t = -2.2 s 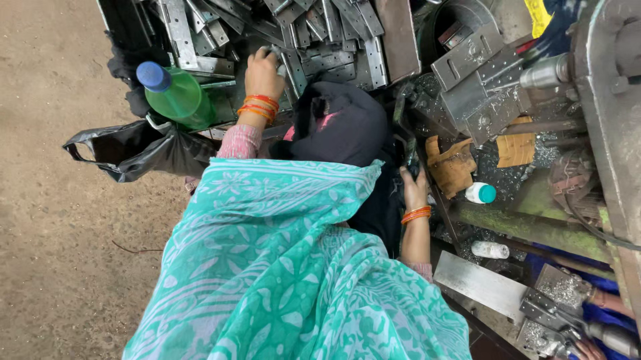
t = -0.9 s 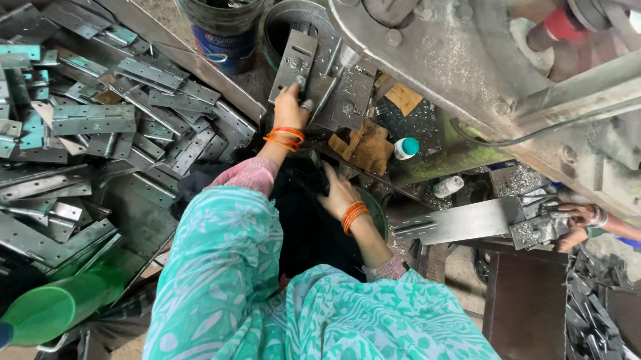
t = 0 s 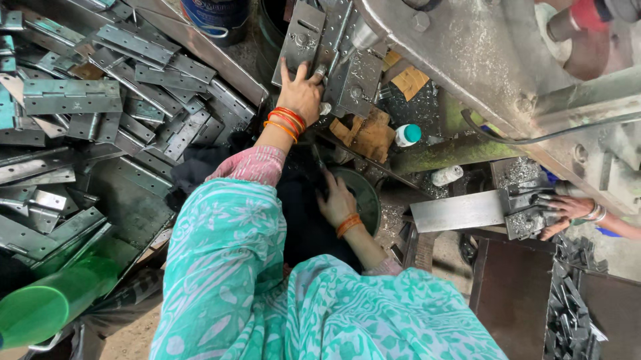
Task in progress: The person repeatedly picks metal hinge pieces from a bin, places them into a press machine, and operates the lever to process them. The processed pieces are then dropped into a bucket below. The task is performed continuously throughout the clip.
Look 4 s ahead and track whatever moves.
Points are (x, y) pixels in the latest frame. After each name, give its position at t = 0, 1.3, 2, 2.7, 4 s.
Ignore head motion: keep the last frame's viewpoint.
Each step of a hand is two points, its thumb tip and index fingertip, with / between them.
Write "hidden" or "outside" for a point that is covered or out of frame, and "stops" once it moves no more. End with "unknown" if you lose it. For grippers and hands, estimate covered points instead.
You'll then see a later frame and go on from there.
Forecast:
steel butt hinge: (335, 52) (328, 49) (327, 46) (337, 29) (344, 105)
left hand: (317, 104)/(316, 89) (319, 85)/(317, 78) (321, 84)/(318, 79) (326, 64)/(322, 56) (315, 94)/(317, 81)
right hand: (317, 192)/(324, 166) (315, 177)/(322, 157) (313, 179)/(317, 160) (311, 189)/(314, 171) (355, 126)/(361, 113)

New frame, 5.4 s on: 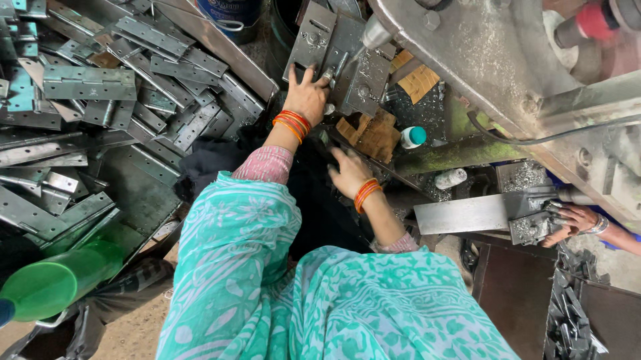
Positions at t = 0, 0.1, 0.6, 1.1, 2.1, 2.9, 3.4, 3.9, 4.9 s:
steel butt hinge: (340, 66) (341, 65) (339, 62) (340, 52) (343, 48) (345, 38) (342, 36) (333, 39) (333, 39)
steel butt hinge: hidden hidden hidden hidden hidden hidden hidden (158, 177) (122, 214)
bent metal lever handle: (324, 141) (324, 147) (322, 141) (320, 151) (323, 148) (322, 156) (321, 159) (297, 148) (297, 148)
left hand: (321, 105)/(324, 92) (321, 104)/(324, 91) (326, 95)/(323, 90) (330, 89)/(324, 82) (332, 82)/(329, 78) (331, 76)/(328, 71) (324, 79)/(322, 71) (156, 180)/(144, 171) (130, 228)/(104, 218)
right hand: (330, 171)/(332, 150) (326, 179)/(327, 161) (326, 168)/(327, 152) (322, 176)/(320, 163) (325, 170)/(326, 155) (322, 175)/(320, 165) (322, 176)/(319, 167) (318, 169)/(313, 161) (319, 171)/(313, 163)

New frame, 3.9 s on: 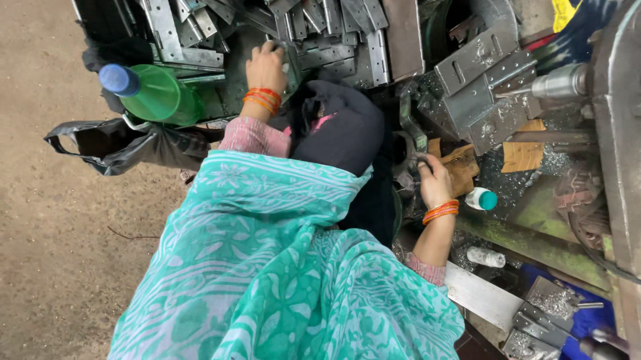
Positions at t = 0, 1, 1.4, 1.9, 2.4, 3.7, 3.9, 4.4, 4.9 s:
steel butt hinge: (289, 68) (240, 74) (264, 60) (297, 55) (480, 107) (519, 112) (520, 108) (529, 101) (527, 96)
bent metal lever handle: (415, 133) (420, 136) (445, 130) (461, 147) (451, 155) (428, 169) (441, 160) (425, 168) (416, 170)
left hand: (287, 69)/(285, 54) (237, 89)/(226, 65) (276, 80)/(246, 42) (300, 63)/(284, 19) (466, 100)/(483, 68) (482, 131)/(485, 118) (486, 123)/(484, 115) (492, 118)/(493, 110) (492, 115)/(491, 109)
right hand: (420, 163)/(419, 153) (419, 165)/(417, 155) (434, 161)/(435, 151) (438, 172)/(438, 162) (433, 180)/(435, 170) (408, 188)/(410, 180) (423, 183)/(429, 172) (405, 186)/(408, 176) (401, 187)/(404, 175)

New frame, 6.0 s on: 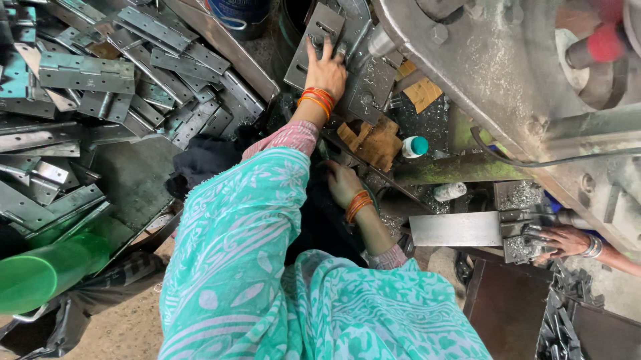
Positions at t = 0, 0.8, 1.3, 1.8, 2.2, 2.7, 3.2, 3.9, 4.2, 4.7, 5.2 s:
steel butt hinge: (357, 42) (348, 50) (340, 77) (356, 106) (354, 92) (349, 69) (350, 71) (352, 60) (353, 58) (355, 46) (354, 45)
bent metal lever handle: (324, 150) (320, 157) (324, 148) (335, 153) (335, 153) (338, 138) (325, 166) (328, 155) (325, 160) (323, 165) (325, 150)
left hand: (342, 74)/(338, 69) (336, 85)/(333, 80) (327, 110)/(324, 98) (332, 95)/(330, 83) (325, 84)/(328, 63) (331, 114)/(332, 96) (331, 106)/(335, 95) (343, 92)/(337, 85) (340, 91)/(336, 83) (344, 80)/(339, 75) (340, 84)/(338, 78)
right hand: (329, 175)/(322, 166) (326, 178)/(320, 168) (329, 167)/(329, 152) (367, 135)/(375, 120) (371, 124)/(375, 117) (342, 164)/(354, 143) (323, 191)/(335, 166) (331, 181)/(336, 161) (327, 187)/(328, 170) (323, 186)/(323, 175) (331, 174)/(332, 163)

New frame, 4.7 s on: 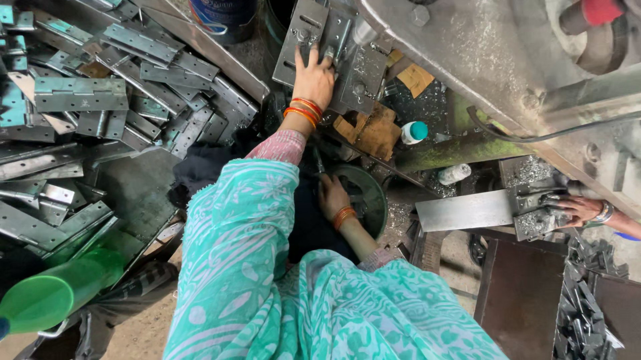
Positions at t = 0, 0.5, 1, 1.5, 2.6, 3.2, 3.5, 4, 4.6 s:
steel butt hinge: hidden hidden hidden hidden (118, 164) (140, 136) (135, 137) (178, 81) (325, 78)
bent metal lever handle: (319, 163) (320, 148) (318, 162) (300, 145) (294, 146) (298, 142) (300, 142) (304, 141) (318, 146)
left hand: (334, 76)/(329, 72) (330, 81)/(327, 75) (328, 69)/(325, 62) (192, 117)/(182, 103) (174, 180)/(171, 176) (177, 146)/(164, 132) (175, 150)/(162, 140) (179, 83)/(165, 77) (311, 131)/(323, 115)
right hand: (320, 184)/(320, 173) (327, 171)/(327, 161) (318, 186)/(315, 175) (321, 167)/(317, 159) (314, 167)/(312, 159) (320, 165)/(316, 157) stops

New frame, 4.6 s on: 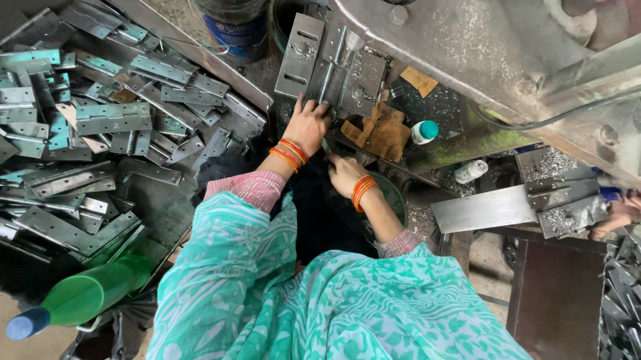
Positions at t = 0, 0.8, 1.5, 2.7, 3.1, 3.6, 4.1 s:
steel butt hinge: (327, 82) (338, 60) (329, 66) (329, 54) (332, 39) (332, 40) (341, 34)
bent metal lever handle: (327, 147) (327, 161) (320, 169) (313, 153) (315, 163) (320, 146) (321, 162)
left hand: (318, 133)/(328, 117) (323, 111)/(330, 95) (319, 97)/(318, 91) (322, 84)/(318, 82) (326, 78)/(323, 74) (326, 78)/(323, 72) (331, 72)/(328, 65)
right hand: (330, 167)/(328, 157) (329, 185)/(327, 177) (321, 190)/(320, 181) (325, 171)/(327, 159) (321, 185)/(320, 179) (330, 166)/(328, 158) (324, 183)/(322, 176)

